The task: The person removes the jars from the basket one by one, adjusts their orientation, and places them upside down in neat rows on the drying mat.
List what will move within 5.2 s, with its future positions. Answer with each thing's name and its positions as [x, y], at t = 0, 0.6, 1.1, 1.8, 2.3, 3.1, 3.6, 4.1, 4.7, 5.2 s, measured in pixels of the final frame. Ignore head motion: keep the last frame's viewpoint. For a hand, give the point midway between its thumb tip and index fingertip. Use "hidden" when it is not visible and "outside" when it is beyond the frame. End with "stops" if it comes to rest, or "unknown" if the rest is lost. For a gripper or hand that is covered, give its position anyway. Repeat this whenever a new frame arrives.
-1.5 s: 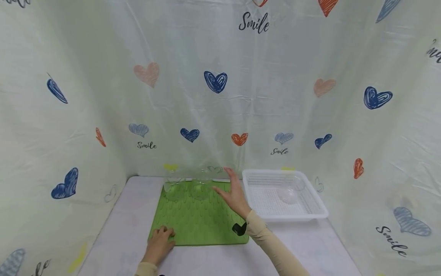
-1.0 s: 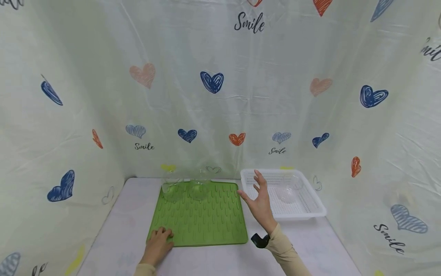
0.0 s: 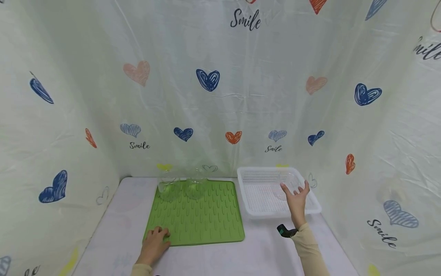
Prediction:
clear plastic jar: [284, 186] [284, 186] [284, 186] [284, 186] [286, 184] [287, 183] [290, 182] [287, 176] [275, 171] [256, 177]
right hand: [295, 184] [294, 187] [290, 190] [289, 188] [290, 187] [289, 183] [292, 181] [290, 175] [277, 171] [257, 177]

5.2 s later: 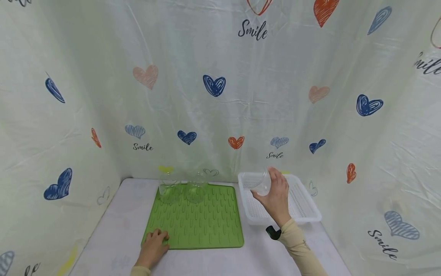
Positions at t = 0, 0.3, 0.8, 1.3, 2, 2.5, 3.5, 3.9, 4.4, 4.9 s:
clear plastic jar: [260, 181] [249, 185] [239, 196] [239, 197] [236, 197] [235, 197] stops
left hand: [166, 247] [166, 247] [166, 246] [168, 235] [203, 188] [225, 192] [221, 193] [219, 192] stops
right hand: [259, 182] [249, 189] [239, 196] [238, 196] [233, 198] [232, 199] [237, 195] [254, 182] [253, 182] [243, 187]

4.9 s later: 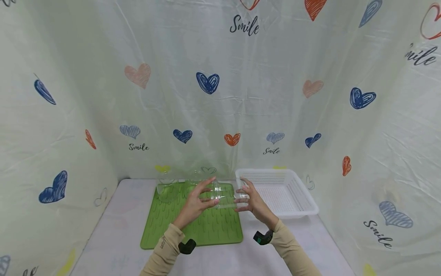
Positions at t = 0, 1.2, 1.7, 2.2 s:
clear plastic jar: [229, 194] [229, 191] [224, 183] [220, 186]
left hand: [214, 191] [161, 234] [157, 246] [156, 249]
right hand: [240, 183] [240, 181] [227, 175] [219, 178]

